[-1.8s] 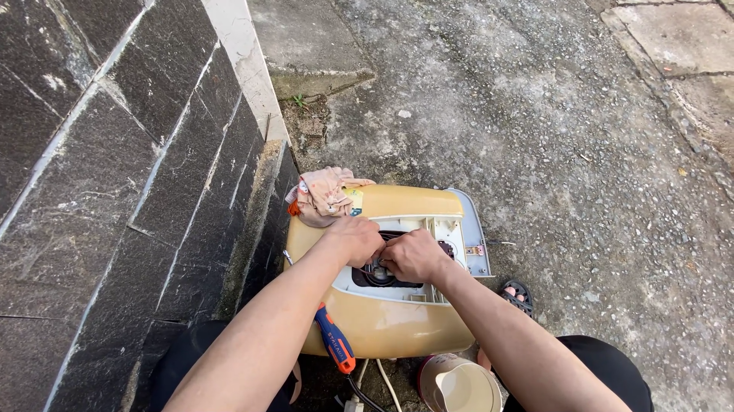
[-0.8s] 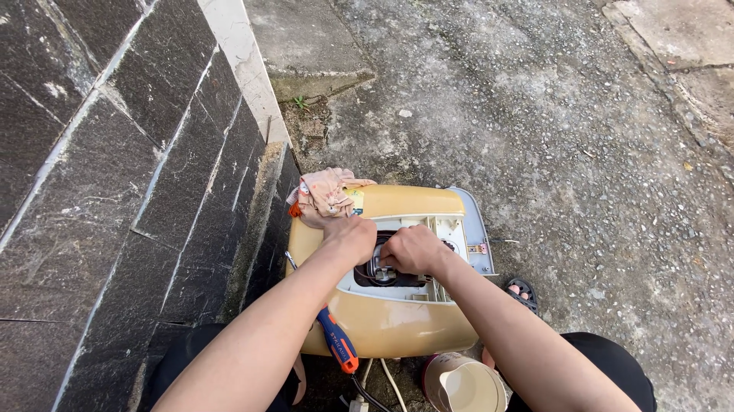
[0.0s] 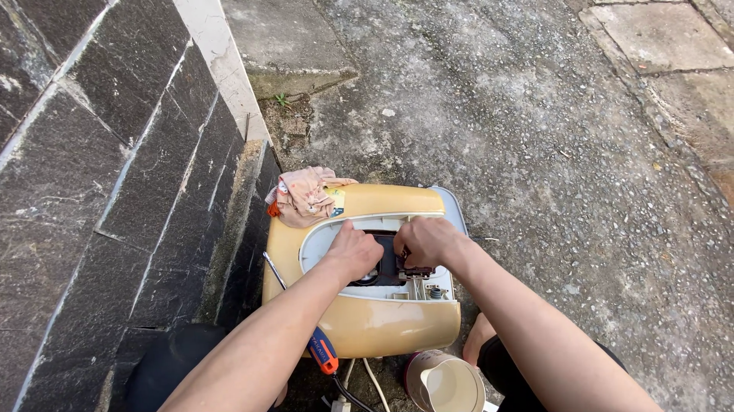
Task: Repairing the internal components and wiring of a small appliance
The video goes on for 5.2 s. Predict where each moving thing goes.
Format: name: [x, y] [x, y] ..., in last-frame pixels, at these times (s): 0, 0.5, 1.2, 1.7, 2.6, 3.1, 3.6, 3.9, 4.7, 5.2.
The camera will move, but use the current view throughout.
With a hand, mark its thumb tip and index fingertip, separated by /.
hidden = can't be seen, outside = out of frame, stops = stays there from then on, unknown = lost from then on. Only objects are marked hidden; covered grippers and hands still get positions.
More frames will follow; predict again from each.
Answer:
dark maroon thermostat block: [415, 263] [408, 256] [406, 256] [403, 258] [408, 259] [405, 257] [400, 256] [401, 257] hidden hidden
right hand: [405, 264]/[399, 252] [420, 276]/[405, 238] [433, 274]/[405, 239] [429, 276]/[402, 242] [426, 275]/[417, 241] [425, 280]/[413, 246] [415, 275]/[402, 251] [420, 275]/[403, 255] [371, 280]/[379, 269] [373, 274]/[382, 271]

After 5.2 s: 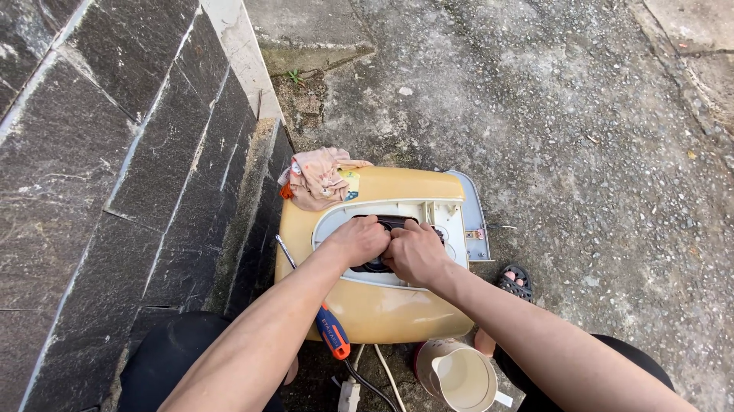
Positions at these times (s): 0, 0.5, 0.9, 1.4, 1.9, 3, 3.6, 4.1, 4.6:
small brass-coloured metal bracket: [475, 233] [475, 233] [475, 233] [475, 233] [472, 243] [519, 236] [478, 225] [378, 303] [382, 299]
oval metal heating element flange with black gasket: [378, 259] [380, 257] [382, 256] [384, 254] [359, 309] [393, 261] [388, 261] [378, 251] [387, 252]
left hand: [375, 239]/[372, 244] [378, 237]/[374, 243] [377, 243]/[374, 246] [377, 244]/[375, 248] [343, 309]/[348, 312] [342, 258]/[347, 260] [385, 247]/[381, 249] [373, 242]/[373, 249] [381, 241]/[380, 246]
right hand: [386, 261]/[395, 258] [376, 256]/[396, 254] [402, 270]/[404, 262] [482, 212]/[486, 213] [470, 269]/[471, 265] [528, 242]/[535, 240] [478, 246]/[467, 237] [387, 299]/[391, 292] [389, 302]/[396, 290]

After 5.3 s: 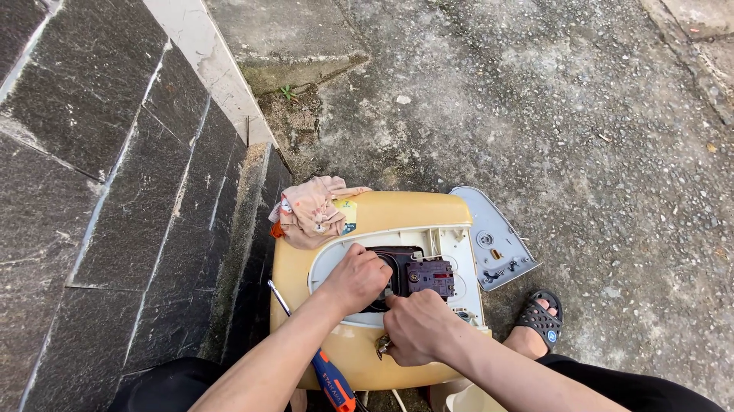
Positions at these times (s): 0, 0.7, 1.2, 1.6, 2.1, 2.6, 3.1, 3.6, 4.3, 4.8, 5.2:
small brass-coloured metal bracket: [383, 344] [393, 273] [386, 275] [384, 273] [384, 274] [400, 270] [376, 298] [384, 300] stops
oval metal heating element flange with black gasket: [387, 288] [382, 272] hidden hidden hidden [380, 288] [371, 289] [379, 296] [381, 298] [379, 295] [375, 296]
left hand: [377, 276]/[378, 281] [377, 283]/[378, 290] [378, 286]/[382, 294] [378, 290]/[382, 293] [379, 290]/[380, 295] [365, 252]/[376, 253] [370, 252]/[376, 253] [371, 262]/[373, 258] [364, 287]/[366, 282] [366, 271]/[362, 276] [374, 256]/[373, 256]
right hand: [390, 346]/[403, 330] [390, 270]/[393, 265] [388, 264]/[384, 266] [389, 258]/[397, 264] [385, 263]/[392, 265] [400, 267]/[402, 271] [383, 286]/[387, 287] [393, 285]/[395, 284] [389, 284]/[397, 283] [387, 287]/[394, 281] [386, 289]/[393, 287]

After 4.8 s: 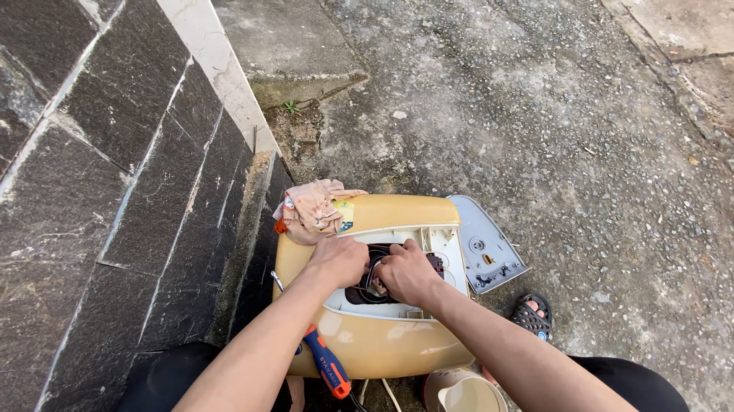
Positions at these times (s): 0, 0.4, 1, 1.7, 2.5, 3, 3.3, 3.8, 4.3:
small brass-coloured metal bracket: [380, 286] [379, 288] [380, 287] [379, 286] [379, 285] [378, 284] [377, 281] [381, 265] [413, 228]
left hand: [360, 263]/[357, 268] [367, 249]/[367, 249] [366, 267]/[365, 265] [368, 268]/[361, 267] [366, 256]/[361, 256] [362, 263]/[361, 259] [359, 274]/[356, 271] [354, 277]/[348, 282] [357, 272]/[355, 275]
right hand: [380, 280]/[387, 275] [379, 282]/[386, 280] [384, 280]/[389, 279] [381, 281]/[389, 276] [384, 283]/[387, 279] [383, 287]/[385, 278] [380, 280]/[384, 273] [387, 271]/[387, 267] [407, 229]/[413, 235]

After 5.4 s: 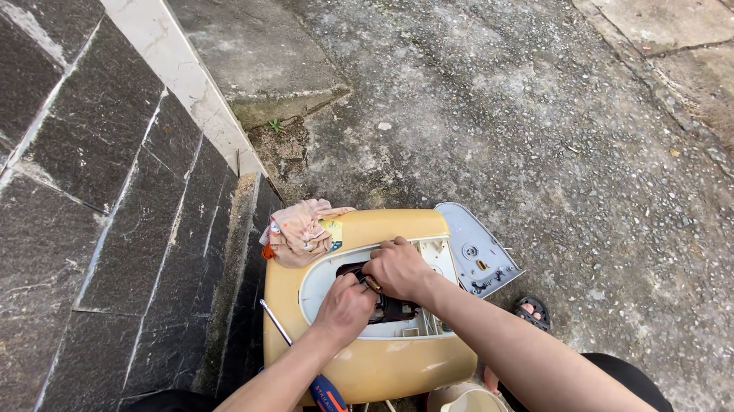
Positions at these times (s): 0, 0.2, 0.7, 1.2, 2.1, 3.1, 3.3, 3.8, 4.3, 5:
small brass-coloured metal bracket: [372, 284] [371, 283] [374, 281] [376, 279] [372, 305] [374, 304] stops
oval metal heating element flange with black gasket: hidden hidden hidden [370, 288] [361, 300] [366, 310] [366, 309] stops
left hand: [368, 299]/[366, 306] [367, 299]/[366, 307] [367, 299]/[370, 305] [370, 299]/[367, 305] [352, 272]/[356, 282] [355, 282]/[355, 285] [355, 280]/[354, 283] [352, 291]/[350, 289] [351, 291]/[350, 293] [352, 277]/[357, 280]
right hand: [370, 280]/[374, 277] [376, 274]/[379, 277] [370, 272]/[375, 277] [383, 288]/[386, 281] [381, 298]/[382, 297] [377, 297]/[379, 289] [376, 299]/[379, 289] [377, 291]/[378, 286] [373, 291]/[376, 286] [373, 299]/[377, 289]

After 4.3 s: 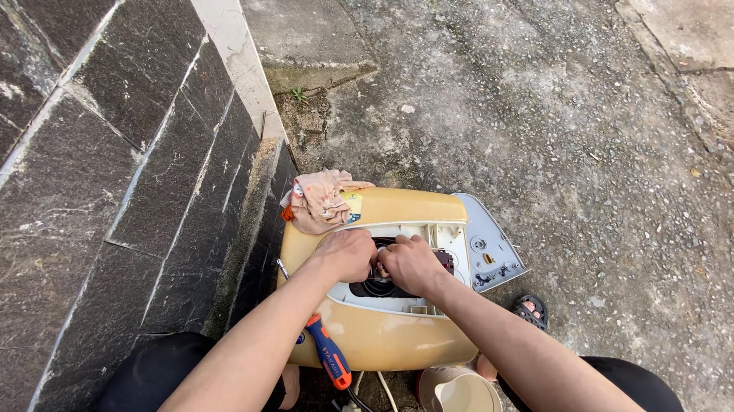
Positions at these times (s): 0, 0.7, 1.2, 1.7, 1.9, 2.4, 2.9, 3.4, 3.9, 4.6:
small brass-coloured metal bracket: [382, 271] [383, 274] [383, 274] [444, 247] [444, 252] [376, 321] [376, 325] [374, 310] [382, 307] [399, 288]
left hand: [365, 263]/[364, 264] [368, 249]/[371, 253] [365, 249]/[363, 249] [381, 275]/[380, 272] [379, 262]/[372, 267] [376, 252]/[368, 262] [362, 261]/[369, 260] [374, 252]/[366, 264] [374, 258]/[364, 270] [375, 274]/[365, 270]
right hand: [385, 266]/[389, 262] [384, 274]/[389, 265] [382, 271]/[388, 270] [442, 257]/[452, 258] [441, 261]/[451, 259] [380, 324]/[380, 309] [373, 329]/[381, 325] [368, 320]/[387, 325] [379, 320]/[395, 324] [409, 291]/[408, 287]

